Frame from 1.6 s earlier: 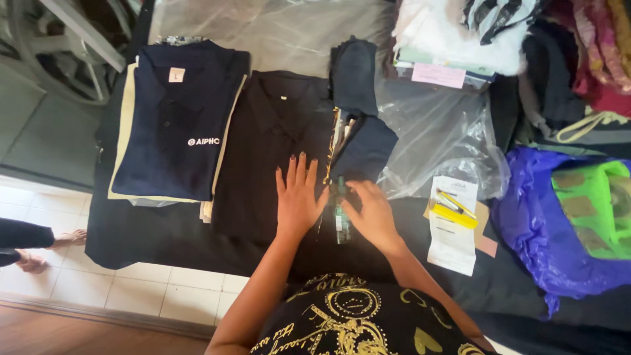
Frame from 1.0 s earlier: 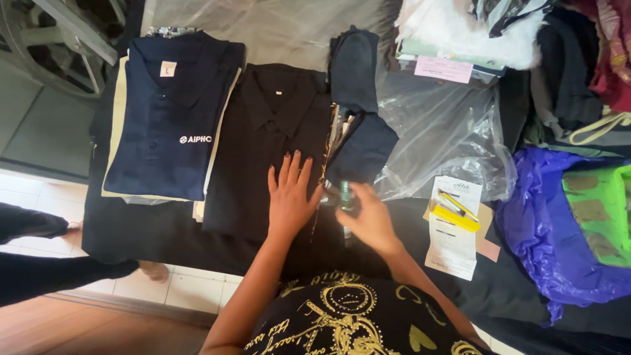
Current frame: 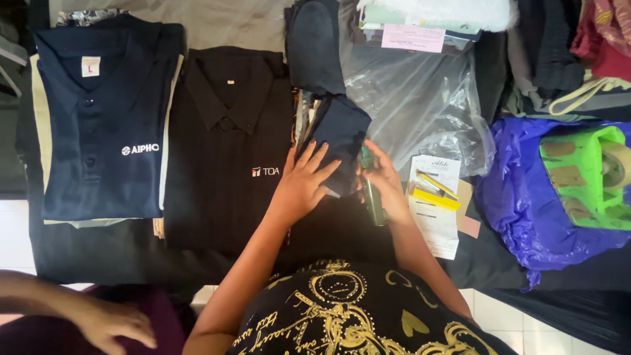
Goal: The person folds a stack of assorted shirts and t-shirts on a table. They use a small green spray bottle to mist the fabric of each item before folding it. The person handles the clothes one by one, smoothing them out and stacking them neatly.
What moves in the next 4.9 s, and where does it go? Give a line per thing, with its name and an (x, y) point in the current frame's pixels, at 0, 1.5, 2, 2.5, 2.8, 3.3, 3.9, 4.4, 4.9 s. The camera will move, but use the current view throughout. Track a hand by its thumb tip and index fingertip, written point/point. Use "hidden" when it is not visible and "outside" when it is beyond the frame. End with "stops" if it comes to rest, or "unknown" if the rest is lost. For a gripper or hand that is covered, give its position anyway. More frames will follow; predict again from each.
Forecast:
small green spray bottle: (372, 187) (358, 181) (353, 180) (369, 182) (371, 187) (377, 188) (369, 166) (372, 167) (360, 173)
dark gray folded socks: (314, 47) (314, 47) (314, 47) (314, 47) (311, 39) (319, 34) (331, 142) (323, 140) (317, 131)
dark navy folded socks: (338, 138) (322, 140) (323, 130) (328, 144) (320, 193) stops
left hand: (328, 189)/(338, 160) (306, 189)/(319, 157) (309, 170)/(311, 147) (330, 171)/(324, 143) (320, 89)/(327, 60) (302, 76)/(311, 31) (327, 208)/(335, 171) (316, 196)/(325, 173) (291, 172)/(296, 151)
right hand: (368, 172)/(366, 142) (346, 189)/(355, 159) (342, 189)/(350, 162) (355, 187)/(369, 158) (360, 184)/(375, 155) (368, 186)/(385, 158) (354, 173)/(365, 144) (356, 176)/(367, 146) (344, 182)/(355, 155)

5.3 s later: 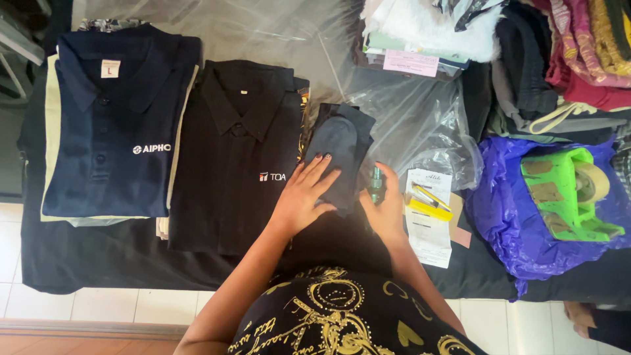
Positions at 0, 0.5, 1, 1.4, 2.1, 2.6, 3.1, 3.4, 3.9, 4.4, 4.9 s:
small green spray bottle: (377, 184) (375, 189) (363, 184) (371, 181) (386, 158) (400, 170) stops
dark gray folded socks: (337, 146) (335, 145) (323, 129) (326, 131) (333, 137) (345, 142) (345, 142) (345, 142) (323, 138) (201, 114) (206, 114)
dark navy folded socks: (345, 195) (345, 195) (333, 170) (336, 171) hidden hidden hidden hidden hidden hidden hidden
left hand: (331, 208)/(336, 173) (326, 197)/(335, 171) (311, 174)/(311, 155) (312, 178)/(315, 162) (328, 194)/(334, 172) (262, 207)/(242, 188) (259, 214)/(245, 197) (260, 215)/(247, 198) (227, 242)/(227, 223) (150, 249)/(153, 229) (165, 239)/(164, 216)
right hand: (364, 191)/(379, 164) (364, 194)/(379, 168) (354, 192)/(363, 166) (362, 188)/(373, 162) (368, 180)/(386, 151) (333, 198)/(337, 166) (335, 193)/(339, 166) (337, 193)/(341, 167) (331, 153)/(343, 144) (196, 170)/(192, 148) (196, 168)/(199, 146)

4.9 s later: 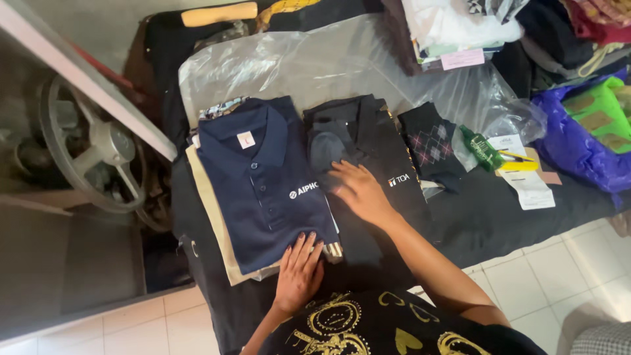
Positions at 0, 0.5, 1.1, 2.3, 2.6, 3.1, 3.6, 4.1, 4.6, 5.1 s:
dark gray folded socks: (332, 148) (402, 122) (380, 164) (404, 148) stops
dark argyle socks: (431, 145) (431, 145) (431, 145) (420, 139) (423, 139) (419, 134) (357, 226) (377, 178) (416, 145) (377, 230)
cream ankle socks: hidden hidden hidden (415, 175) (408, 149) (397, 147) (355, 174) (386, 209) (389, 174) (355, 187)
left hand: (319, 263)/(319, 242) (315, 266)/(317, 245) (303, 267)/(310, 251) (354, 258)/(357, 238) (356, 259)/(359, 239) (358, 261)/(353, 243) (352, 267)/(328, 259) (353, 240)/(330, 222) (331, 218)/(339, 200) (318, 226)/(330, 208)
right hand: (335, 193)/(332, 175) (388, 162)/(384, 143) (389, 202)/(387, 179) (420, 176)/(428, 145) (419, 168)/(431, 144) (416, 181)/(433, 151) (414, 232)/(383, 222) (416, 197)/(406, 176) (433, 195)/(423, 166) (418, 236)/(392, 223)

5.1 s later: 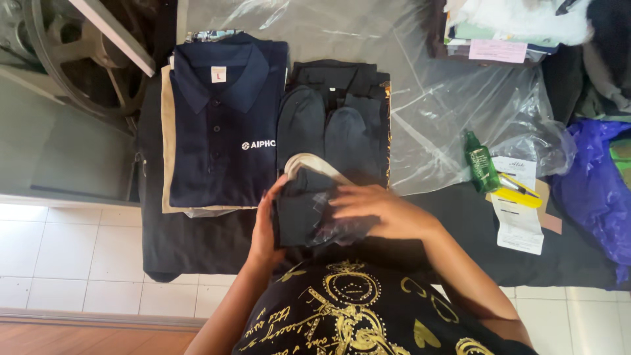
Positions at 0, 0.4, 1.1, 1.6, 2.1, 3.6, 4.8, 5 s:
dark argyle socks: (325, 217) (383, 139) (338, 140) (404, 120) (300, 128) (309, 140) (322, 155) (311, 146)
cream ankle socks: (314, 166) (327, 203) (332, 210) (331, 218) (327, 226) (334, 222) stops
left hand: (265, 196)/(287, 180) (290, 209)/(286, 186) (305, 182)/(305, 162) (310, 203)/(298, 193) (308, 208)/(294, 198) (284, 179)/(295, 164) (293, 190)/(302, 177) (287, 192)/(301, 177)
right hand: (366, 237)/(338, 215) (425, 145)/(408, 138) (350, 191)/(345, 158) (428, 132)/(420, 118) (290, 174)/(296, 146) (325, 107)/(328, 87) (329, 146)/(354, 116) (319, 138)/(333, 108)

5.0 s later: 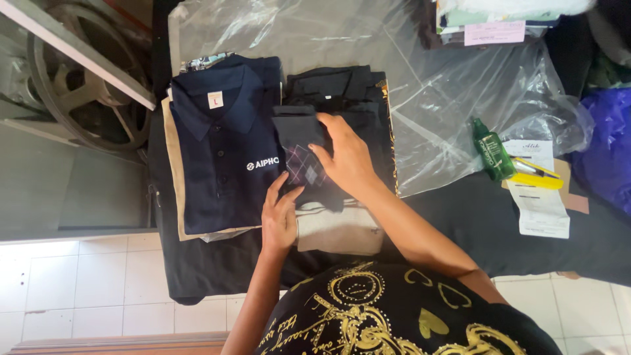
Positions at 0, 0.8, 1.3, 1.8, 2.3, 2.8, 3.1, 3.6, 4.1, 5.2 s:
small green spray bottle: (491, 151) (491, 151) (491, 151) (469, 144) (397, 143) (379, 148) (373, 147) (418, 151) (421, 158) (421, 158)
dark gray folded socks: (369, 128) (359, 142) stops
dark argyle socks: (305, 158) (314, 135) (316, 136) (316, 136) (316, 136) (316, 136) (316, 136) (316, 136) (315, 152) (315, 138)
left hand: (288, 205)/(300, 188) (341, 165)/(322, 130) (341, 163)/(324, 130) (332, 158)/(320, 130) (331, 161)/(318, 133) (329, 162)/(312, 131) (329, 162)/(312, 131) (325, 156)/(301, 120) (323, 118)/(300, 105) (329, 144)/(311, 101)
right hand: (313, 149)/(323, 118) (354, 137)/(370, 117) (369, 131)/(390, 104) (465, 149)/(477, 138) (388, 157)/(395, 120) (380, 158)/(373, 130) (371, 152)/(365, 125) (408, 162)/(421, 131) (327, 233)/(319, 203) (353, 196)/(347, 174)

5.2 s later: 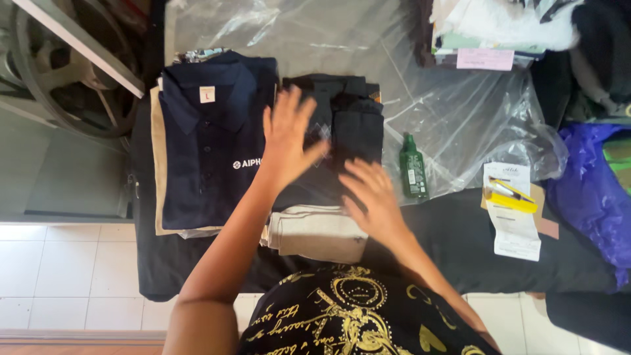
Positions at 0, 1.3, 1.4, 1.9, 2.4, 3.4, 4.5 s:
folded navy polo with beige shirt: (214, 144) (214, 144) (214, 144) (214, 144) (214, 144) (207, 118) (213, 136)
left hand: (324, 147)/(310, 102) (323, 224)/(314, 198) (320, 220)/(311, 195) (311, 223)/(292, 198) (224, 227)/(219, 212) (192, 197)/(210, 178) (191, 171)/(196, 146)
right hand: (344, 201)/(340, 179) (366, 207)/(373, 184) (360, 212)/(367, 186) (341, 204)/(348, 183) (347, 203)/(353, 186) (242, 165)/(254, 137) (305, 184)/(285, 175)

